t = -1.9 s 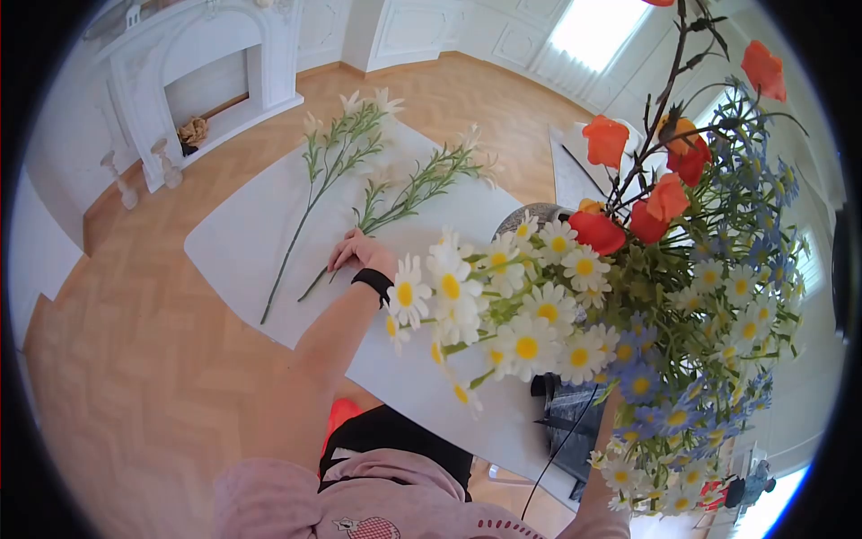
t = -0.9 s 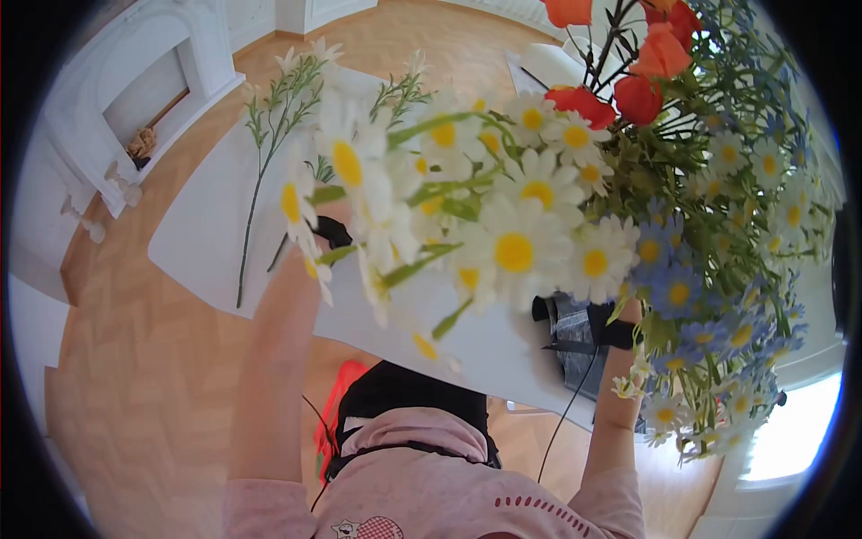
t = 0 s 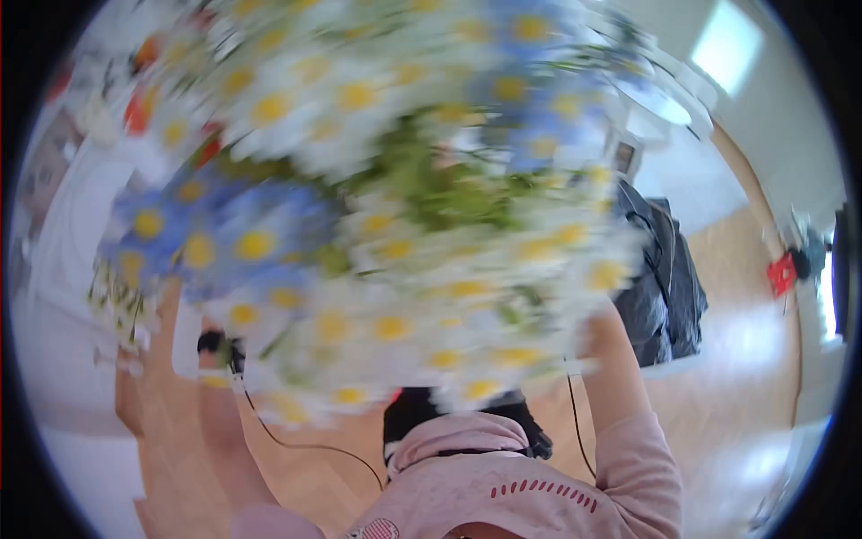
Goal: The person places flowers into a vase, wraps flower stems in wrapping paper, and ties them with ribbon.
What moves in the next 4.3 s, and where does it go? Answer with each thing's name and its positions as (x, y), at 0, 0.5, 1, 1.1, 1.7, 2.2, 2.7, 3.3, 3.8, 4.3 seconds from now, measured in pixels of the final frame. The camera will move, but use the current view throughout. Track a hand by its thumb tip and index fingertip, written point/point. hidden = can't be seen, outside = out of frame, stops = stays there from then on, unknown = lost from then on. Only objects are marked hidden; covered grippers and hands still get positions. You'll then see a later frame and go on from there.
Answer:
white lily stem: hidden hidden (253, 267) (248, 271) (160, 271) (40, 270) hidden hidden (694, 177) (492, 140)
black wrapping paper sheet: (644, 290) (644, 290) (644, 290) (644, 290) (644, 290) (582, 273) (623, 223) (675, 203) (490, 300) (448, 284)
blue and white daisy bouquet: (377, 202) (212, 136) (221, 132) (225, 123) stops
left hand: (259, 280)/(249, 253) (230, 295)/(224, 273) (252, 297)/(242, 283) (248, 293)/(238, 282) (209, 273)/(198, 269) (107, 342)/(105, 336) unknown
right hand: (471, 342)/(485, 263) (327, 194)/(362, 112) (335, 197)/(370, 122) (341, 232)/(354, 157) (604, 199)/(610, 196) (608, 198)/(620, 204) (676, 143)/(678, 145) (703, 113)/(689, 104) (459, 224)/(459, 200) (443, 187)/(432, 167)

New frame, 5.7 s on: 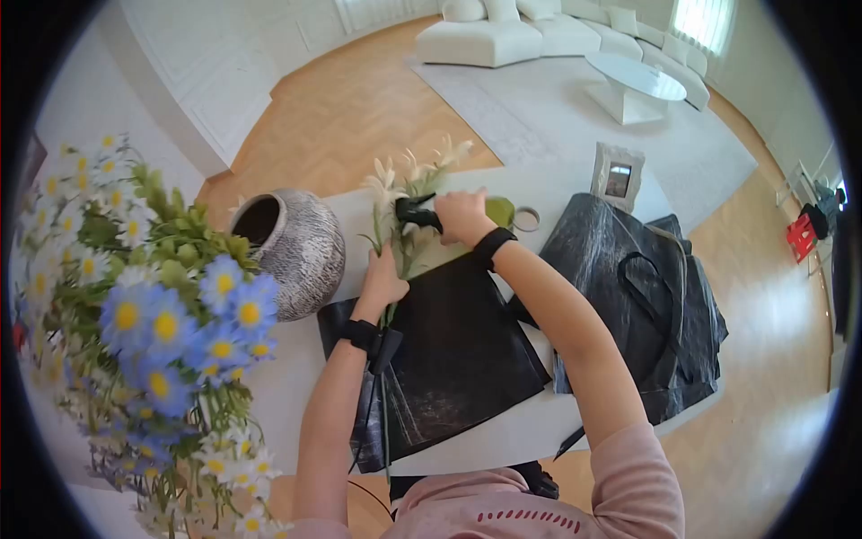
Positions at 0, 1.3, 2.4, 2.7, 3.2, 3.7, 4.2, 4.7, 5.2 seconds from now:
white lily stem: (399, 263) (399, 305) (404, 294) (400, 307) (413, 297) (414, 299) (420, 295) (422, 293) (412, 284)
black wrapping paper sheet: (438, 357) (438, 357) (438, 357) (438, 357) (429, 364) (424, 366) (403, 377) (416, 370) (424, 374)
green spray bottle: (485, 213) (537, 180) stops
left hand: (406, 284)/(386, 236) (272, 348)/(230, 324) (315, 369)/(295, 335) (344, 348)/(320, 315) (342, 326)/(332, 305) (325, 333)/(310, 309) (303, 362)/(299, 339) (396, 406)/(394, 338) (396, 414)/(415, 348)
right hand: (446, 247)/(446, 213) (401, 289)/(407, 231) (361, 329)/(389, 320) (384, 359)/(398, 355) (403, 338)/(415, 353) (405, 339)/(417, 350) (410, 334)/(418, 348) (414, 331)/(420, 341) (406, 318)/(399, 318)

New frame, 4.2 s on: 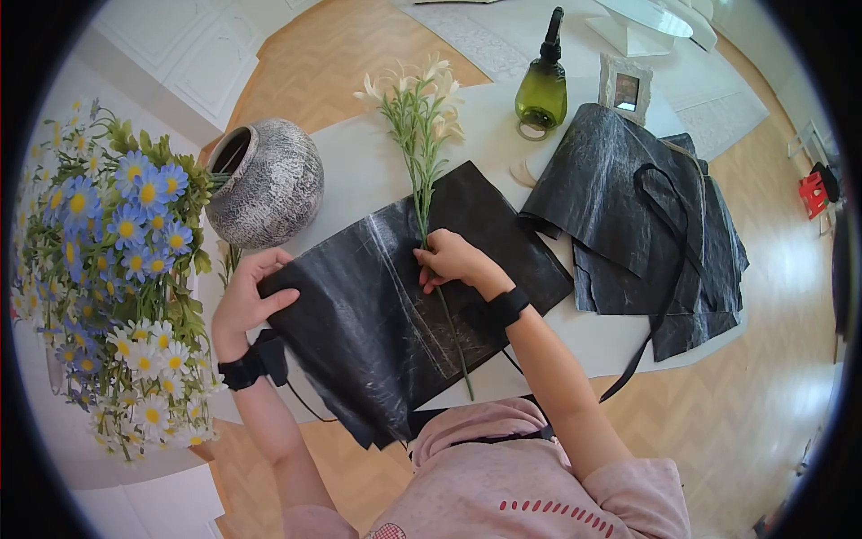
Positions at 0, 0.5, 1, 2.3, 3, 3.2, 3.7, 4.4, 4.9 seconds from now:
white lily stem: (423, 209) (425, 206) (412, 193) (421, 202) (427, 200) (424, 204) (416, 217) (414, 214) (427, 207)
black wrapping paper sheet: (411, 299) (425, 296) (432, 301) (436, 308) (434, 308) (437, 313) stops
left hand: (296, 291)/(290, 265) (406, 334)/(398, 258) (407, 344)/(422, 268) (321, 273)/(314, 258) (425, 276)/(402, 219) (431, 280)/(401, 228) (427, 290)/(398, 235) (431, 250)/(418, 257) (447, 255)/(448, 252)
right hand: (415, 252)/(425, 267) (420, 247)/(427, 258) (408, 230)/(400, 232) (430, 245)/(439, 245) (428, 241)/(437, 247) (421, 239)/(435, 241) (517, 271)/(536, 262) (547, 308)/(570, 283) (527, 316)/(541, 275)

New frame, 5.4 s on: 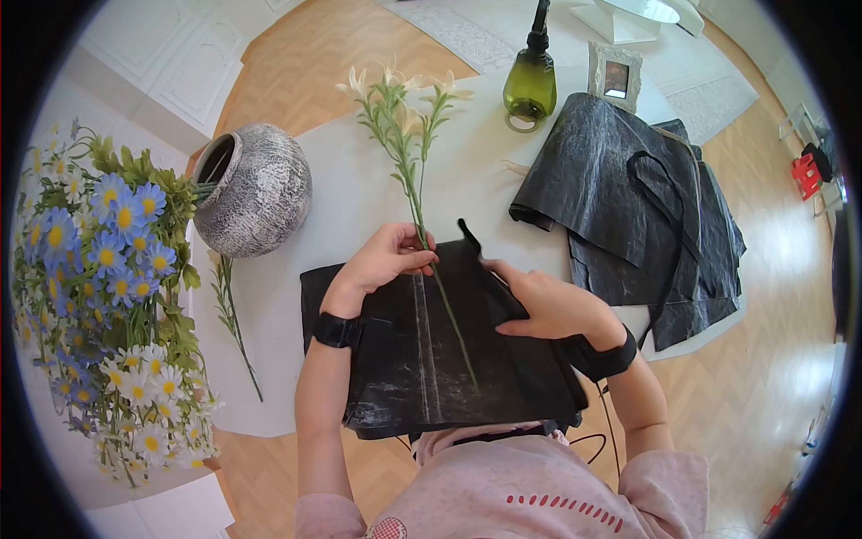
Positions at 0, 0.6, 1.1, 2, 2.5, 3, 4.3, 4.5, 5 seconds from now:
white lily stem: (415, 205) (445, 188) (453, 187) (460, 189) (458, 192) (458, 192) (454, 181) stops
black wrapping paper sheet: (438, 337) (426, 309) (419, 319) (429, 325) (432, 331) (430, 332) (421, 338) (415, 342) (407, 339)
left hand: (435, 255)/(434, 250) (471, 244)/(471, 237) (475, 249)/(470, 237) (481, 247)/(481, 229) (478, 242)/(482, 233) (477, 237)/(480, 231) (466, 214)/(456, 227) (469, 219)/(455, 227) (458, 205)/(450, 204)
right hand: (498, 326)/(493, 262) (488, 261)/(491, 217) (507, 274)/(497, 251) (492, 255)/(484, 226) (513, 269)/(501, 234) (510, 258)/(509, 238) (471, 282)/(482, 247) (467, 283)/(482, 249) (472, 309)/(472, 275)

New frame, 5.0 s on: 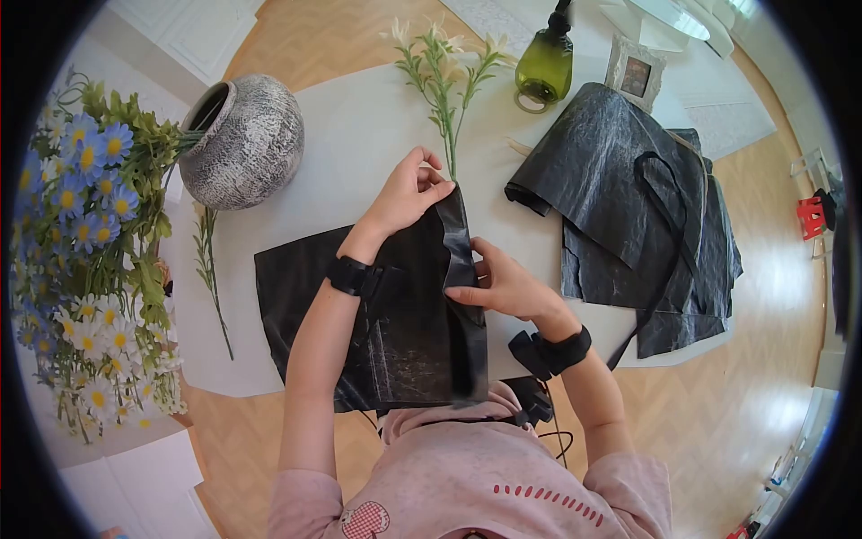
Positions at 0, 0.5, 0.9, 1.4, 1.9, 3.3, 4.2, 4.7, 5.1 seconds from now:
white lily stem: (450, 151) (447, 147) (447, 149) (448, 150) (445, 149) (446, 146) (451, 143) (439, 114) (434, 124)
black wrapping paper sheet: (384, 310) (392, 312) (397, 316) (394, 320) (396, 318) (396, 310) (407, 310) (546, 281) (534, 289)
left hand: (452, 176)/(444, 174) (453, 182)/(441, 201) (462, 189)/(446, 207) (458, 184)/(452, 204) (451, 179)/(441, 193) (450, 193)/(446, 196) (385, 238)/(391, 234) (435, 182)/(475, 150) (470, 214)/(483, 208)
right hand: (453, 287)/(458, 251) (466, 306)/(475, 266) (485, 307)/(502, 246) (517, 306)/(521, 286) (522, 313)/(529, 270) (462, 247)/(460, 220) (487, 272)/(490, 254) (562, 336)/(552, 322) (607, 282)/(582, 276)

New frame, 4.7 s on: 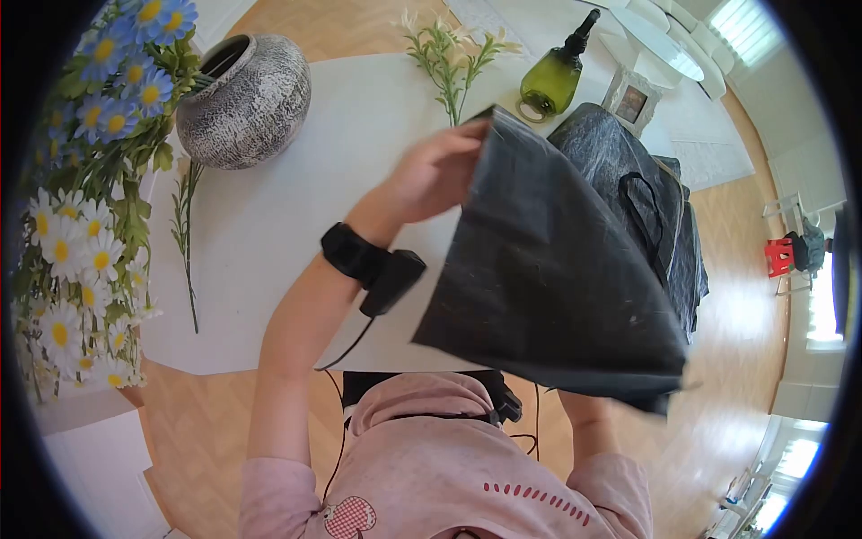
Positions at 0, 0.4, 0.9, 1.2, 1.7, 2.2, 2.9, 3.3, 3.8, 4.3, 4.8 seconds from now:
white lily stem: (454, 105) (451, 113) (431, 120) (427, 119) (420, 114) (422, 115) (420, 112) (419, 106) (406, 102) (365, 80) (317, 12)
black wrapping paper sheet: (545, 269) (526, 281) (501, 272) (484, 264) (468, 279) (456, 283) (449, 278) (449, 281) (434, 273) (412, 263) (397, 217)
left hand: (468, 157)/(512, 135) (474, 201)/(483, 199) (451, 180)/(455, 180) (443, 175)/(452, 180) (437, 187)/(443, 181) (422, 176)/(437, 179) (417, 182)/(428, 190) (411, 175)/(422, 181) (389, 166)/(413, 174) (347, 157)/(387, 165) (307, 83)/(338, 85)
right hand: (547, 329)/(535, 317) (594, 280)/(569, 274) (607, 233)/(586, 202) (466, 273)/(456, 204) (425, 144)/(446, 152) (415, 160)/(426, 159) (417, 147)/(424, 153) (412, 144)/(431, 129) (413, 201)/(416, 175) (462, 310)/(462, 288) (536, 238)/(550, 190)

